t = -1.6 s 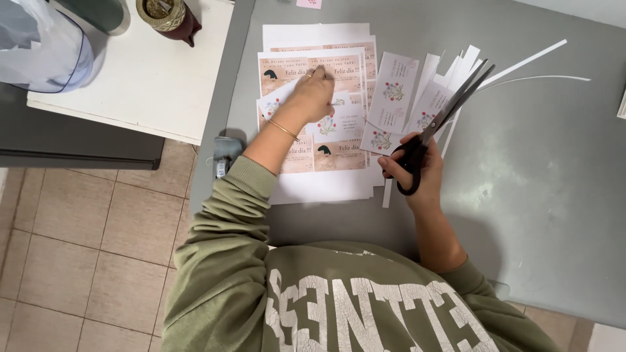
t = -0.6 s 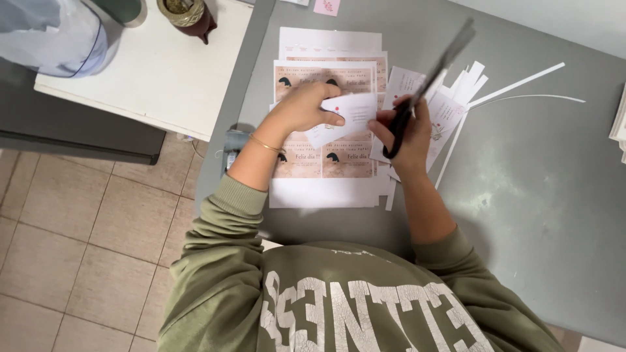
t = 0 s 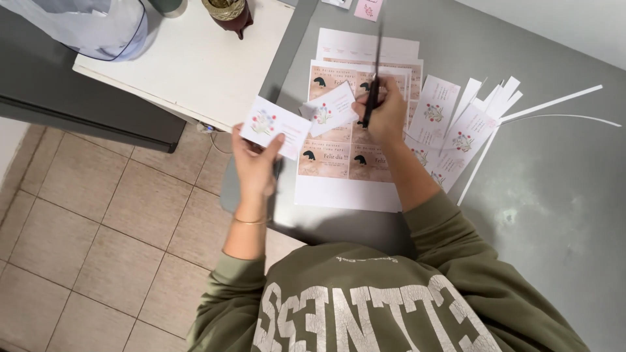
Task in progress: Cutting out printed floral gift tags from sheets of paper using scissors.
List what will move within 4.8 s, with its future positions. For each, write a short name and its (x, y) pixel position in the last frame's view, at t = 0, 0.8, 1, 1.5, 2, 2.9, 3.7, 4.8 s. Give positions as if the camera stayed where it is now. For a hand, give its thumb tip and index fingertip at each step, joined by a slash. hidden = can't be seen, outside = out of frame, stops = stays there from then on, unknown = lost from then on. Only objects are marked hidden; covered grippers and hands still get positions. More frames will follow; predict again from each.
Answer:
black-handled scissors: (376, 78) (351, 63) (378, 60) (597, 133) (574, 151) (450, 102) (387, 189) (389, 189)
small floral gift tag: (277, 127) (330, 108) (335, 109) (327, 122) stops
floral gift tag paper strip: (429, 122) (429, 122) (429, 122) (430, 126) (456, 84) (406, 113) (387, 118) (392, 123)
left hand: (281, 137)/(259, 122) (311, 112)/(298, 93) (311, 112)/(296, 91) (423, 117)/(443, 65) (435, 55)/(444, 38) (374, 169)/(379, 145) (372, 166)/(363, 131) (375, 171)/(366, 133)
right hand: (354, 103)/(371, 85) (344, 99)/(355, 71) (369, 79)/(382, 62) (529, 145)/(557, 133) (514, 163)/(535, 150) (410, 132)/(427, 108) (381, 229)/(375, 195) (379, 233)/(374, 193)

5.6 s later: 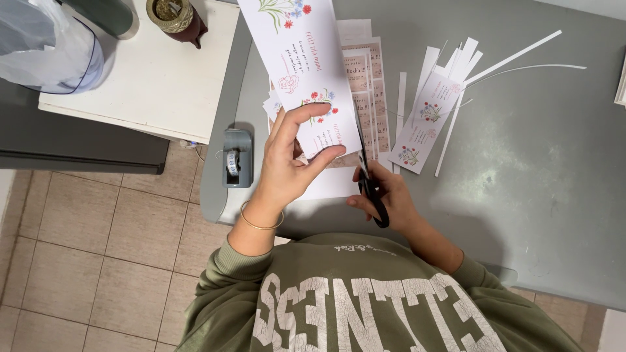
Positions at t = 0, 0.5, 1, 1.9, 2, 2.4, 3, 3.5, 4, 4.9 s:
black-handled scissors: (364, 160) (371, 158) (375, 157) (395, 135) (396, 135) (396, 169) (420, 137) (440, 110) (428, 127) (448, 121)
floral gift tag paper strip: (308, 78) (329, 82) (335, 84) (368, 111) (369, 112) (376, 120) (388, 131) (404, 144) (363, 104) (316, 115)
left hand: (343, 151)/(326, 110) (356, 165)/(343, 122) (359, 168)/(347, 124) (375, 193)/(375, 150) (375, 193)/(375, 151) (378, 198)/(380, 156) (382, 207)/(386, 165) (391, 216)/(400, 176) (376, 176)/(371, 136) (312, 134)/(312, 132)
right hand: (347, 201)/(357, 182) (350, 195)/(357, 171) (353, 190)/(358, 161) (364, 183)/(371, 152) (364, 184)/(371, 154) (370, 182)/(373, 155) (375, 176)/(384, 149) (393, 166)/(402, 142) (407, 153)/(397, 143) (412, 162)/(419, 124)

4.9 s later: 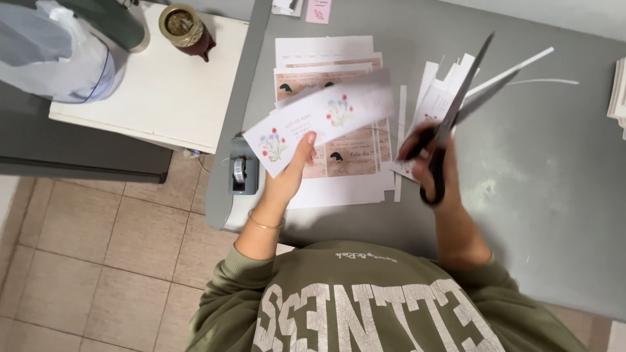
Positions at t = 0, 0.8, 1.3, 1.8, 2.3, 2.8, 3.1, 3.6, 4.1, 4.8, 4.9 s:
black-handled scissors: (447, 125) (351, 165) (352, 163) (356, 161) (367, 158) (329, 153) (308, 147) (324, 94) (439, 57) (551, 90) (554, 86)
floral gift tag paper strip: (319, 121) (335, 121) (338, 122) (341, 122) (352, 125) (320, 128) (303, 122) (296, 137) (307, 98) stops
floral gift tag paper strip: (429, 115) (429, 115) (429, 115) (429, 115) (429, 115) (429, 115) (429, 115) (429, 115) (429, 115) (434, 112) (439, 102)
left hand: (315, 139)/(314, 138) (324, 143)/(322, 124) (329, 144)/(326, 128) (333, 146)/(332, 130) (350, 145)/(352, 130) (311, 143)/(308, 131) (291, 133)/(290, 123) (299, 139)/(298, 130) (351, 134)/(339, 127) (448, 80)/(465, 59) (454, 70)/(461, 60)
right hand: (413, 165)/(419, 128) (353, 219)/(343, 174) (350, 219)/(343, 175) (345, 209)/(350, 182) (353, 205)/(363, 188) (320, 190)/(328, 180) (301, 175)/(311, 172) (307, 128)/(315, 114) (419, 71)/(436, 61) (509, 102)/(535, 95) (510, 99)/(537, 91)

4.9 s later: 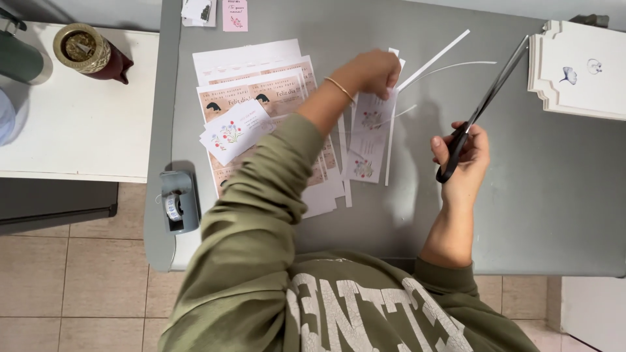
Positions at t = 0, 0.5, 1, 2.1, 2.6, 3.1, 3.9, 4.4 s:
black-handled scissors: (469, 123) (443, 123) (381, 142) (265, 237) (264, 240) (267, 238) (272, 224) (273, 213)
floral gift tag paper strip: (371, 131) (343, 110) (262, 166) (236, 186) (237, 197) (240, 203) (244, 201) (228, 202)
left hand: (380, 97)/(386, 88) (280, 95)/(267, 83) (247, 229)/(239, 204) (230, 219)/(232, 201) (232, 230)/(233, 211) (235, 234)/(234, 217) (239, 231)/(240, 213) (251, 212)/(252, 201)
right hand: (433, 137)/(455, 127) (404, 136)/(425, 122) (322, 162)/(345, 144) (273, 295)/(265, 242) (270, 303)/(261, 241) (268, 296)/(265, 245) (267, 275)/(277, 246) (268, 255)/(277, 236)

